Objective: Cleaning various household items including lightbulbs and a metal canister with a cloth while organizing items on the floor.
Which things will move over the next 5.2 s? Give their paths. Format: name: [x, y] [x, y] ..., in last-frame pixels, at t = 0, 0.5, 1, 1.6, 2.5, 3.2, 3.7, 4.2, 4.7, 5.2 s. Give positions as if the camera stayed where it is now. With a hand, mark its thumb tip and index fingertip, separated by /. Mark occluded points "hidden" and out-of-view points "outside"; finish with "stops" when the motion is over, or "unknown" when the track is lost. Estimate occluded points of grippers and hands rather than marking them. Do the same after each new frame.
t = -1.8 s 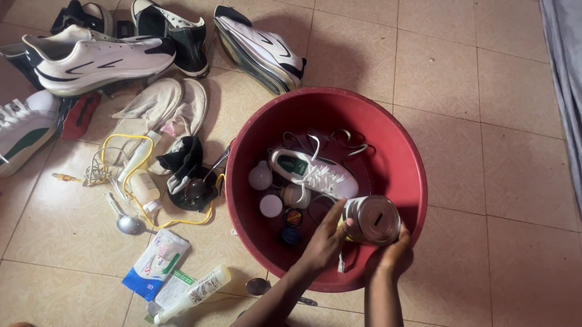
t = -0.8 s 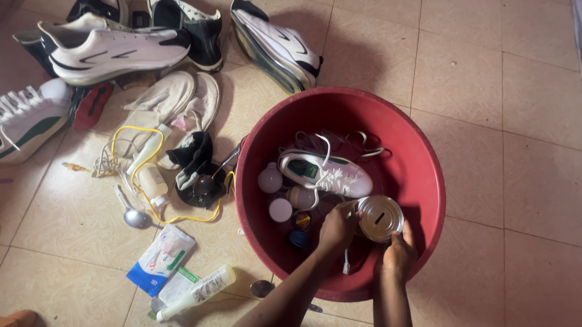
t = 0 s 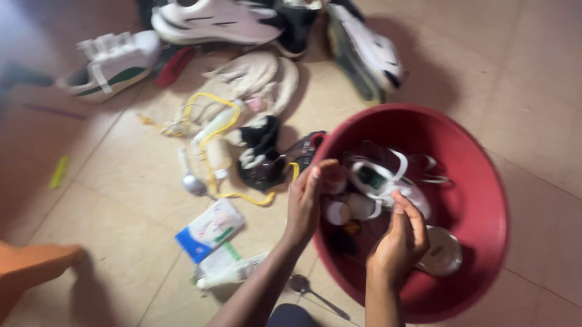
small plastic bottle with white cap: [217, 158] [217, 158] [217, 158] [227, 167] [231, 156] [242, 173] [229, 164] [236, 163] [225, 162] [237, 177]
small grey cloth: [251, 159] [251, 159] [251, 159] [243, 159] [271, 163] [269, 166] [239, 172] [255, 170] [252, 173] [255, 167]
left hand: [318, 170]/[335, 166] [211, 173]/[220, 169] [203, 174]/[218, 174] [237, 179]/[222, 152] [244, 168]/[225, 155] [228, 172]/[234, 153] [222, 161]/[234, 156] [211, 161]/[233, 151] [207, 160]/[221, 145] [228, 165]/[240, 157]
right hand: [400, 208]/[400, 198] [289, 178]/[285, 171] [230, 173]/[245, 163] [237, 168]/[241, 159] [288, 162]/[286, 154] [267, 160]/[265, 158] [239, 175]/[242, 167] [253, 167]/[256, 162] [256, 165]/[258, 160] [253, 156]/[254, 155]

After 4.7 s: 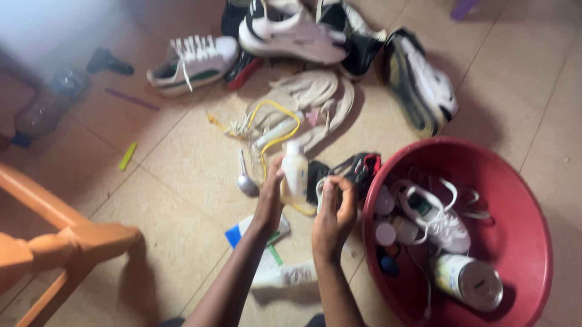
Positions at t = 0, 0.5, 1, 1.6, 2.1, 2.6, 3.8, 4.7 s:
small plastic bottle with white cap: [294, 174] [303, 190] [300, 181] [287, 173] [296, 181] [277, 186] [307, 180] [309, 191]
small grey cloth: [323, 189] [322, 182] [322, 179] [316, 188] [320, 187] [295, 200] [320, 179] [326, 169]
left hand: [281, 169]/[289, 156] [299, 177]/[307, 170] [309, 191]/[306, 168] [290, 178]/[284, 158] [281, 179]/[284, 164] [255, 169]/[280, 169] [308, 185]/[313, 172] [309, 194]/[310, 169]
right hand: [329, 183]/[330, 177] [323, 172]/[323, 171] [329, 174]/[330, 171] [322, 182]/[326, 175] [332, 172]/[324, 164] [299, 194]/[309, 186] [318, 168]/[323, 167] [323, 170]/[325, 158]

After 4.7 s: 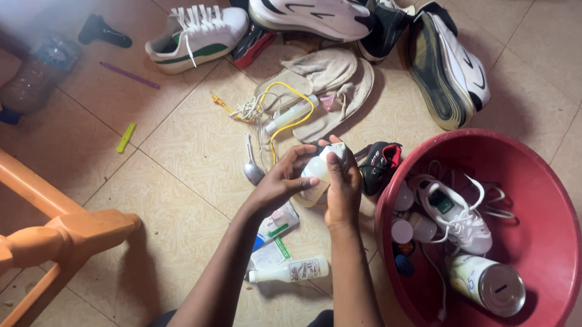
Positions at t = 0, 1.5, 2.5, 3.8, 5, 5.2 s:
small plastic bottle with white cap: [316, 176] [312, 161] [300, 171] [317, 169] [312, 159] [315, 157]
small grey cloth: [336, 153] [330, 164] [322, 174] [331, 166] [344, 179] [338, 183]
left hand: [317, 181]/[318, 152] [307, 152]/[312, 144] [313, 186]/[311, 151] [328, 181]/[322, 156] [303, 158]/[297, 140] [296, 146]/[298, 136]
right hand: [334, 155]/[335, 141] [316, 175]/[315, 152] [321, 178]/[312, 163] [342, 161]/[339, 156] [351, 171]/[353, 161] [340, 172]/[344, 154]

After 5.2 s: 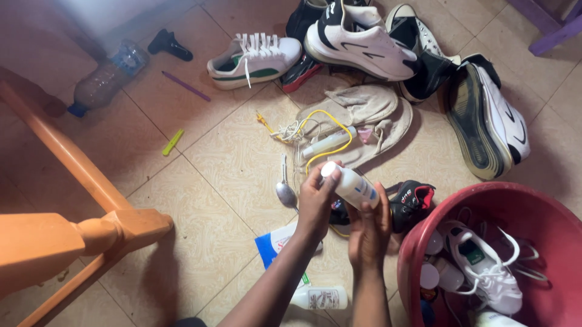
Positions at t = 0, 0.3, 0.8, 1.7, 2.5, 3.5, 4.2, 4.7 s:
small plastic bottle with white cap: [351, 186] [353, 199] [351, 202] [353, 203] [363, 194] [464, 230] [514, 309] outside
small grey cloth: [369, 215] [359, 222] [342, 233] [341, 233] hidden [354, 217] stops
left hand: [337, 174]/[339, 165] [351, 178]/[356, 176] [357, 189]/[360, 179] [372, 198]/[390, 173] [363, 213]/[362, 182] [429, 209]/[455, 216] [496, 295]/[498, 287] [541, 316]/[530, 307]
right hand: [375, 205]/[379, 187] [382, 212]/[364, 201] [368, 198]/[343, 198] [369, 198]/[338, 204] [366, 201]/[380, 180] [448, 244]/[493, 226] [492, 316]/[527, 310] outside

